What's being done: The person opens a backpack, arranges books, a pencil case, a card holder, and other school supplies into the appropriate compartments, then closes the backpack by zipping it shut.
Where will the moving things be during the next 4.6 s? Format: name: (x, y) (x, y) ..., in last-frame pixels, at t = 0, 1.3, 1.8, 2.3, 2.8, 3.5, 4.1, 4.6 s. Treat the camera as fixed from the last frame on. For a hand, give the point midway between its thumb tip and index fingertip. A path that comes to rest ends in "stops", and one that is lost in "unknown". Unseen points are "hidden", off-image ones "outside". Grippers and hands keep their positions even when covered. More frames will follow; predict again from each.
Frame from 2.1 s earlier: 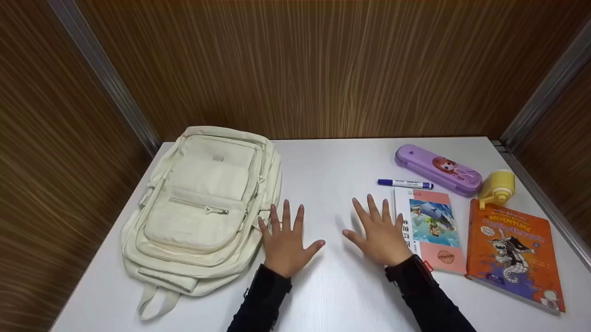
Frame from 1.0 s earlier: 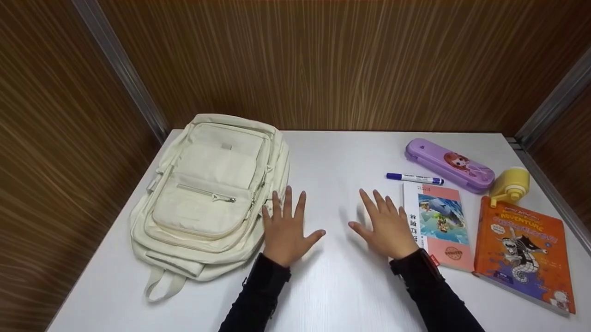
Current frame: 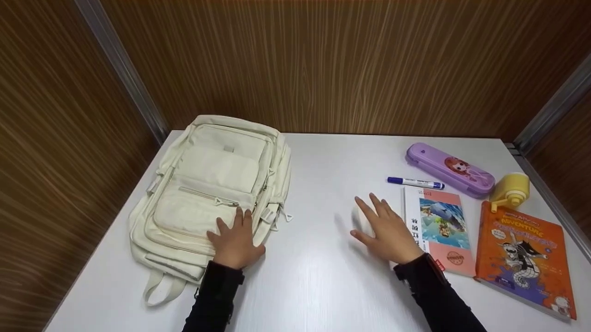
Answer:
cream backpack: (211, 197) (232, 196) (243, 193) (262, 192) (285, 194) (289, 195) (303, 195) (302, 195)
left hand: (261, 225) (276, 231) (284, 233) (300, 236) (317, 242) unknown
right hand: (358, 212) (291, 204) (299, 209) (316, 214) (338, 221) (339, 197) (357, 198) (376, 247)

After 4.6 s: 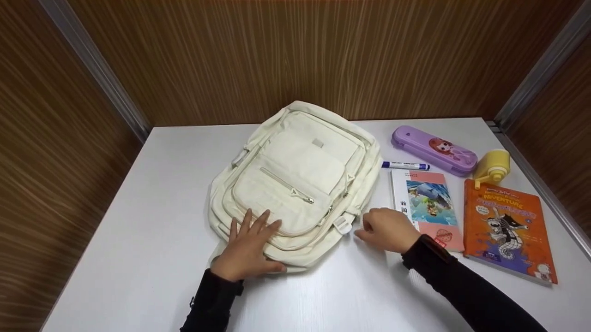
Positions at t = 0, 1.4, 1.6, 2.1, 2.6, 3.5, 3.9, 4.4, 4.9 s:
right hand: (367, 229) (371, 225) (374, 226) (371, 223) (358, 227) (350, 223) (350, 222) (358, 230) (367, 229)

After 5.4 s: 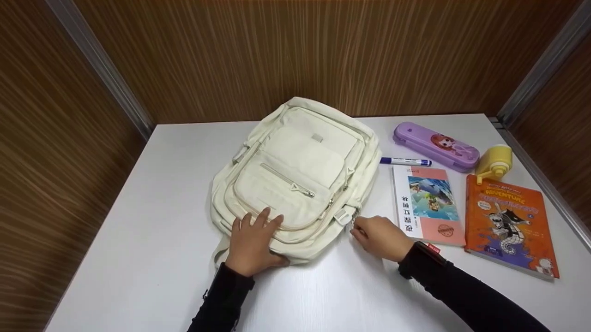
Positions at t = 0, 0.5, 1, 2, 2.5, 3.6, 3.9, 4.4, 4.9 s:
left hand: (290, 237) (304, 234) (271, 235) (292, 242) (315, 241) (289, 245) (294, 247) (314, 252) (323, 239)
right hand: (359, 233) (343, 251) (362, 237) (355, 248) (344, 246) (367, 229) (360, 227) (343, 237) (332, 253)

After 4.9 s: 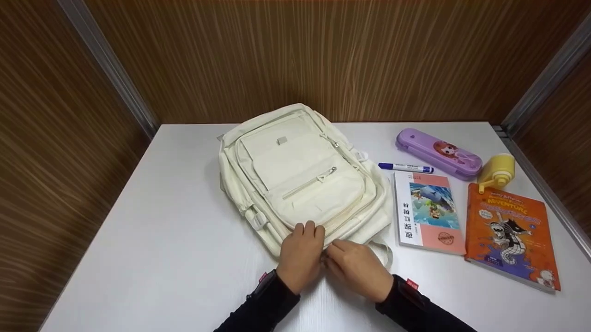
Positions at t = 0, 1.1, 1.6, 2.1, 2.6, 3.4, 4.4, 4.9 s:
cream backpack: (303, 183) (302, 184) (296, 185) (285, 184) stops
left hand: (322, 243) (264, 208) (262, 214) (264, 219) (272, 220) (269, 223) (283, 235) (313, 237)
right hand: (331, 258) (347, 246) (358, 237) (359, 243) (329, 265) (319, 262) (342, 214) (359, 201)

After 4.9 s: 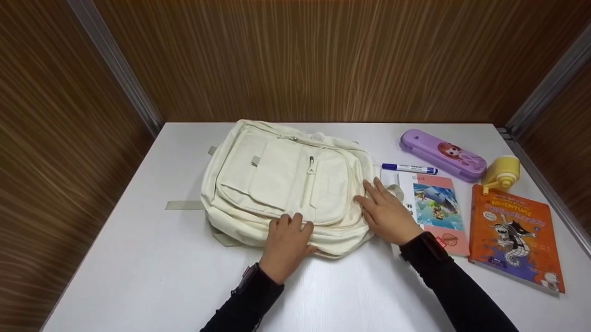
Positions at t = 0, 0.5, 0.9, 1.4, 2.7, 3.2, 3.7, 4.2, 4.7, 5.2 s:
cream backpack: (288, 186) (290, 185) (297, 185) (298, 185) (306, 180) stops
left hand: (317, 236) (299, 232) (280, 226) (324, 246) (306, 231) (305, 223) (309, 201) (309, 194) stops
right hand: (363, 201) (352, 219) (337, 240) (358, 204) (381, 211) (448, 213) (441, 214) (443, 215) (443, 217) (449, 207)

